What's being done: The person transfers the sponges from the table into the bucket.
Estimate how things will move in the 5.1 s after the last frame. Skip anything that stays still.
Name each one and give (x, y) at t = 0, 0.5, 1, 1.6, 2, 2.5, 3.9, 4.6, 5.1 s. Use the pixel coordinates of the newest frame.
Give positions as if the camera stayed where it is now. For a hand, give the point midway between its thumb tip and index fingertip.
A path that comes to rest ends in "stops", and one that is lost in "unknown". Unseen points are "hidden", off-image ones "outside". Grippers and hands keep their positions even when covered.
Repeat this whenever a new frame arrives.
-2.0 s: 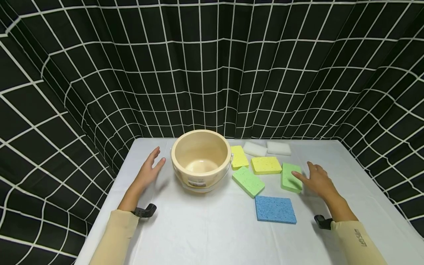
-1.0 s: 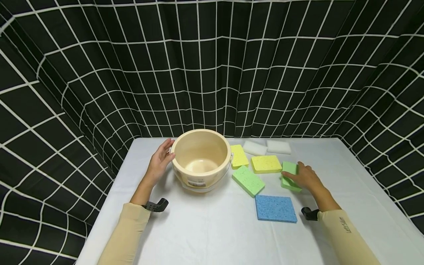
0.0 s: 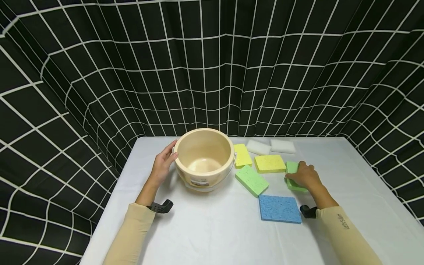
green sponge: (295, 177) (302, 171) (297, 158) (288, 144) (276, 137) (259, 129) (211, 134) (202, 146) (198, 153)
right hand: (299, 171) (305, 164) (301, 151) (291, 138) (280, 132) (262, 125) (211, 135) (203, 146) (200, 153)

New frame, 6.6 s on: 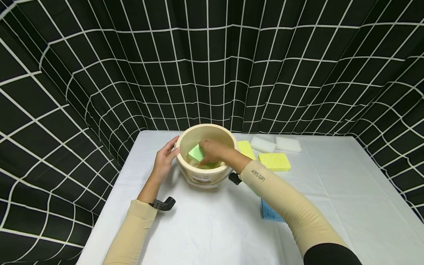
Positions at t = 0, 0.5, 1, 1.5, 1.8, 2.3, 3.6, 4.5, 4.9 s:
blue sponge: (272, 211) (272, 211) (272, 211) (272, 211) (272, 211) (272, 211) (272, 211) (279, 213) (279, 205)
right hand: (204, 157) (204, 157) (201, 147) (213, 141) (227, 146) (250, 159) (273, 201) (275, 210) (277, 199)

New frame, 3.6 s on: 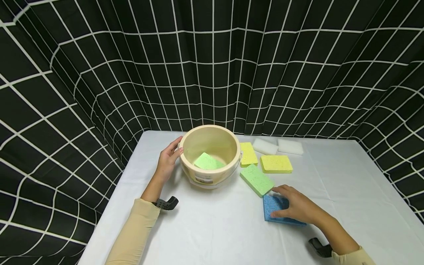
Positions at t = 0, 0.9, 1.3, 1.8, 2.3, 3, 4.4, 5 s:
blue sponge: (284, 209) (283, 211) (284, 203) (280, 178) (268, 155) (245, 136) (213, 142) (208, 151)
right hand: (275, 203) (277, 212) (279, 200) (275, 173) (264, 150) (243, 132) (208, 138) (204, 149)

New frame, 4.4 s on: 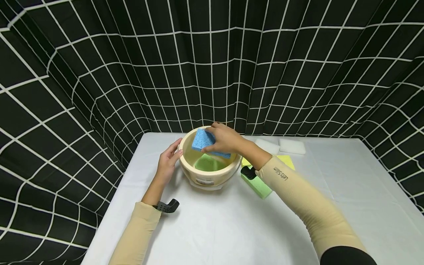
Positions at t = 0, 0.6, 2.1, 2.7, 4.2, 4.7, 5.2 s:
blue sponge: (211, 144) (207, 152) (208, 160) (210, 163) stops
right hand: (207, 139) (203, 150) (206, 159) (202, 150) (254, 136) (267, 149) (274, 160)

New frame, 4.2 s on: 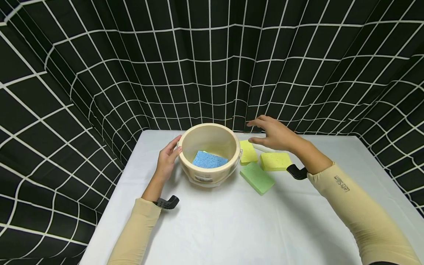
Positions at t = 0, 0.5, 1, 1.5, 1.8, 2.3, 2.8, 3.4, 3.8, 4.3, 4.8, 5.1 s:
yellow sponge: (276, 161) (276, 161) (276, 161) (275, 161) (276, 161) (277, 162) (277, 162) (277, 160) (276, 156) (279, 149) (277, 142) (274, 138)
right hand: (253, 134) (266, 146) (272, 158) (272, 163) (272, 163) (273, 163) (273, 163) (274, 159) (274, 154) (276, 146) (274, 140) (270, 136)

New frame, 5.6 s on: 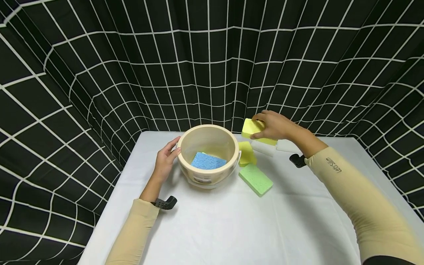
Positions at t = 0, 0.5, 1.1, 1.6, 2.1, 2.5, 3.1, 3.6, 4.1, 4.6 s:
yellow sponge: (259, 132) (240, 129) (222, 131) (213, 137) (210, 143) (208, 148) (208, 152) (207, 155) stops
right hand: (256, 129) (238, 127) (219, 128) (209, 134) (206, 140) (204, 146) (204, 151) (204, 154) (203, 153) (202, 147)

